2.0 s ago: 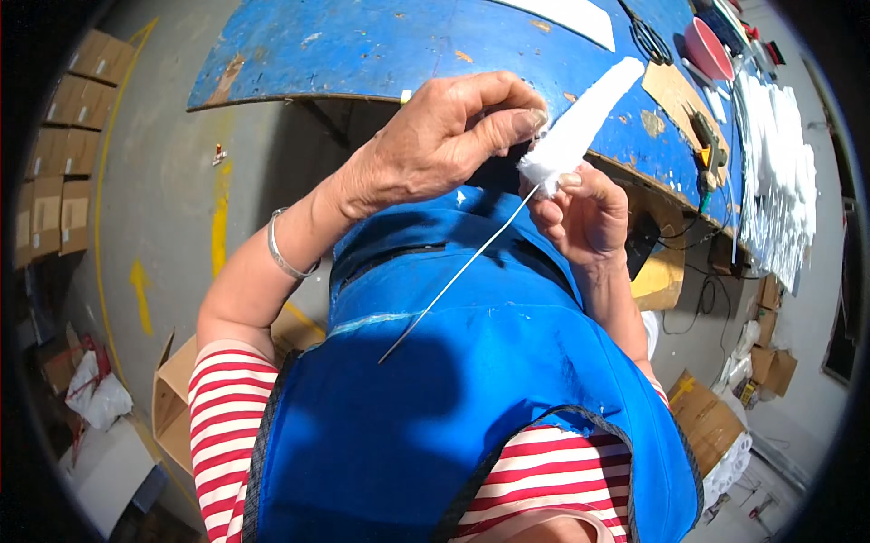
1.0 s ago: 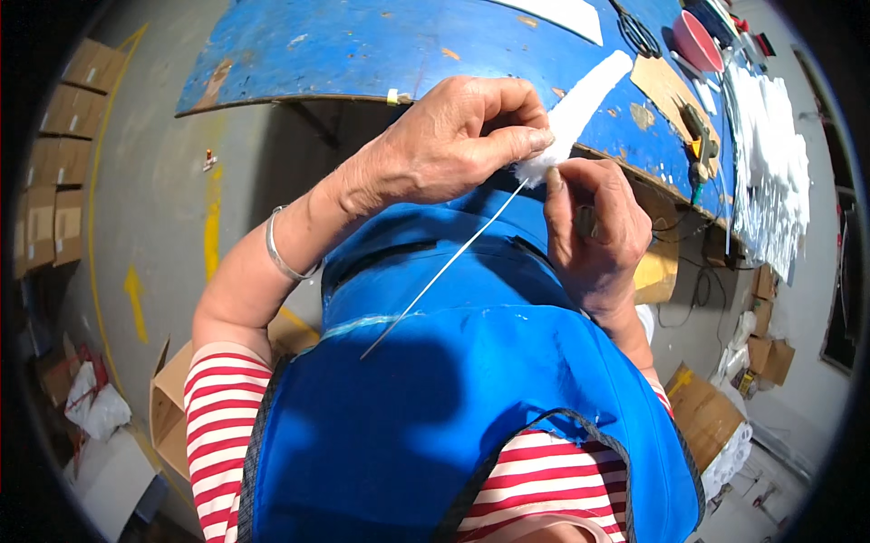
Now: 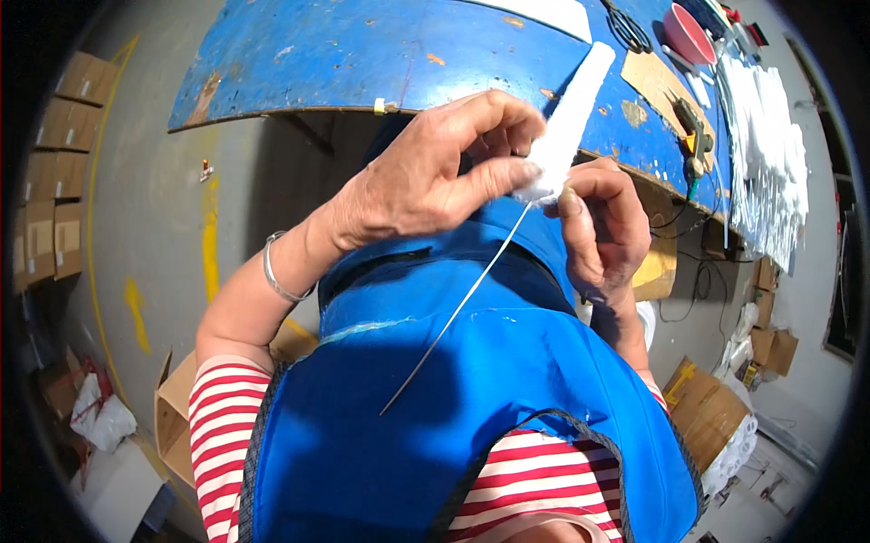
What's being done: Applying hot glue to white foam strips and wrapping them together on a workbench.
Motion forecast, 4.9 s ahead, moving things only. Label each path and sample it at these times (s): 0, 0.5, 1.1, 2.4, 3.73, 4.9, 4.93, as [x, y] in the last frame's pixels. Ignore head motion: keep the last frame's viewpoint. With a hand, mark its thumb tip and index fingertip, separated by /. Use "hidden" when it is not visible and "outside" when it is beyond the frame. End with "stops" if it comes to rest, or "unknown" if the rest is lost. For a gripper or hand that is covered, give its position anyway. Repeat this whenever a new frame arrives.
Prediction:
white foam-wrapped wire stick: [567, 125] [569, 121] [564, 132] [611, 88] [494, 148] [411, 196] [417, 200]
left hand: [525, 166]/[526, 155] [518, 184]/[525, 172] [510, 180]/[508, 172] [540, 161]/[548, 122] [495, 143]/[503, 90] [478, 121]/[480, 140] [486, 134]/[488, 148]
right hand: [566, 193]/[563, 185] [538, 203]/[558, 185] [548, 208]/[557, 197] [552, 150]/[550, 113] [466, 178]/[453, 160] [685, 142]/[691, 161] [682, 141]/[690, 161]

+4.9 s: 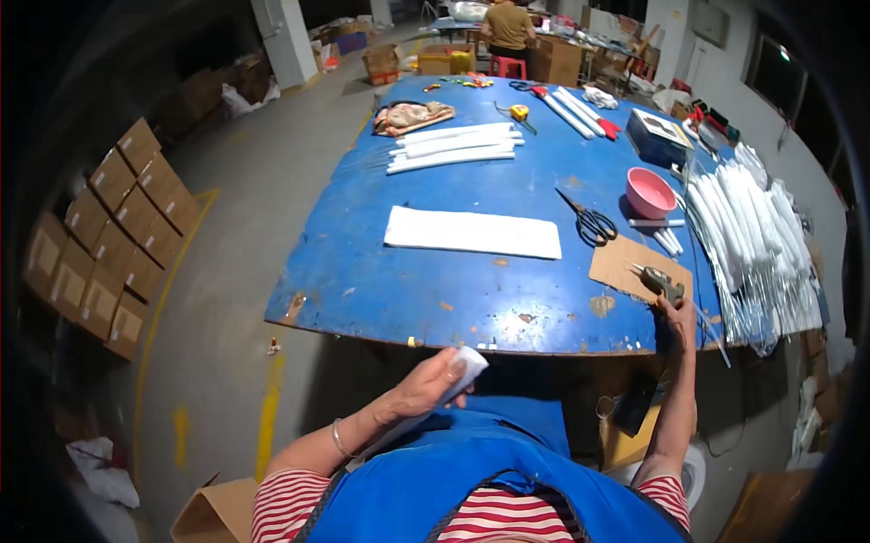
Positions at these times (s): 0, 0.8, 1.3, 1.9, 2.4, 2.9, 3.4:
white foam-wrapped wire stick: [430, 402] [452, 405] [455, 413] [456, 420] stops
dark green hot glue gun: [661, 284] [598, 378] [566, 419] [559, 437] [560, 429] [567, 437] [565, 436]
left hand: [467, 362]/[476, 368] [460, 416]/[475, 385] [458, 421]/[477, 387] [465, 431]/[476, 387] stops
right hand: [661, 298]/[674, 310] [607, 408]/[588, 386] [564, 465]/[573, 423] [561, 466]/[570, 434] [566, 462]/[572, 425] [578, 472]/[583, 433] [570, 472]/[578, 435]

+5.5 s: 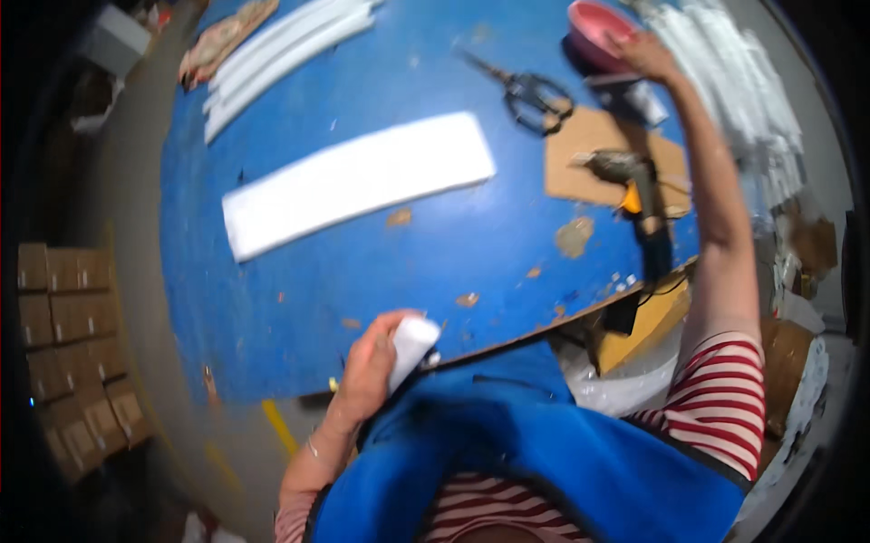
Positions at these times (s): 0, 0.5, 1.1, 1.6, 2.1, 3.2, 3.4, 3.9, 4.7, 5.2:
white foam-wrapped wire stick: [404, 353] [409, 387] [445, 446] [454, 437] [453, 439] [447, 433] [445, 436] [436, 439] [438, 445] [439, 453]
left hand: [393, 331]/[417, 319] [410, 393]/[393, 353] [436, 440]/[422, 428] [445, 439]/[439, 429] [448, 434]/[444, 410] [444, 425]/[437, 416] [448, 424]/[443, 415] [442, 417]/[432, 400] [451, 436]/[433, 397] [454, 438]/[441, 391]
right hand: [622, 49]/[605, 30] [498, 370]/[481, 331] [479, 442]/[467, 422] [474, 435]/[470, 423] [473, 439]/[469, 422] [471, 422]/[468, 418] [473, 419]/[469, 418] [461, 435]/[450, 408] [470, 431]/[463, 419] [470, 435]/[468, 429]

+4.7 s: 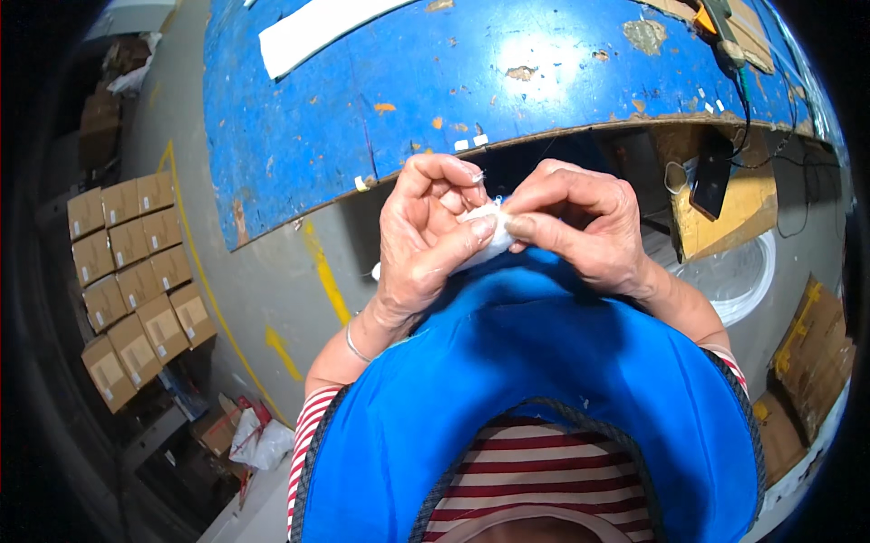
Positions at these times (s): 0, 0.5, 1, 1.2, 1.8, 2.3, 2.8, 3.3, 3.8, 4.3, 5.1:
white foam-wrapped wire stick: [469, 244] [469, 256] [459, 246] [421, 262] [413, 278] [486, 276] [456, 298] [446, 304] [441, 302] [390, 202] [487, 99]
left hand: [489, 228]/[467, 165] [490, 226]/[478, 158] [500, 240]/[504, 213] [500, 240]/[495, 216] [507, 251]/[499, 231] [514, 252]/[515, 254] [505, 260]/[516, 291] [499, 283]/[519, 300] [504, 261]/[512, 285] [439, 37]/[457, 60] [454, 204]/[471, 205]
right hand: [518, 231]/[508, 208] [517, 237]/[514, 221] [527, 229]/[517, 207] [522, 230]/[503, 215] [524, 235]/[517, 221] [527, 243]/[525, 235] [528, 266]/[523, 246] [529, 288]/[513, 244] [526, 245]/[516, 234] [436, 226]/[414, 173] [492, 83]/[470, 83]

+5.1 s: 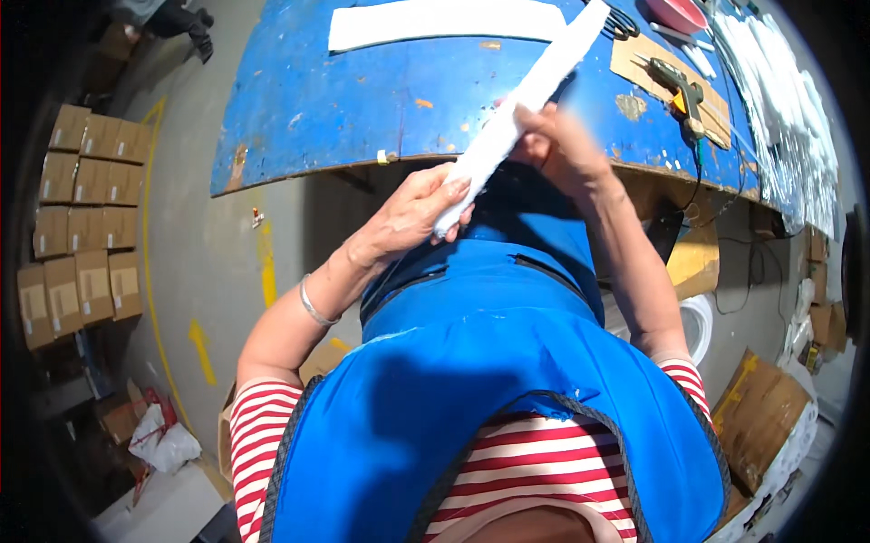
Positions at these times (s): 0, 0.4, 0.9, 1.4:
white foam-wrapped wire stick: [517, 115] [557, 106] [577, 126] [573, 135]
left hand: [470, 185]/[476, 197] [498, 180]/[501, 196] [503, 205]/[500, 212] [484, 219]/[484, 230]
right hand: [524, 104]/[501, 104] [521, 145]/[510, 130] [623, 68]/[605, 70] [651, 64]/[623, 55]

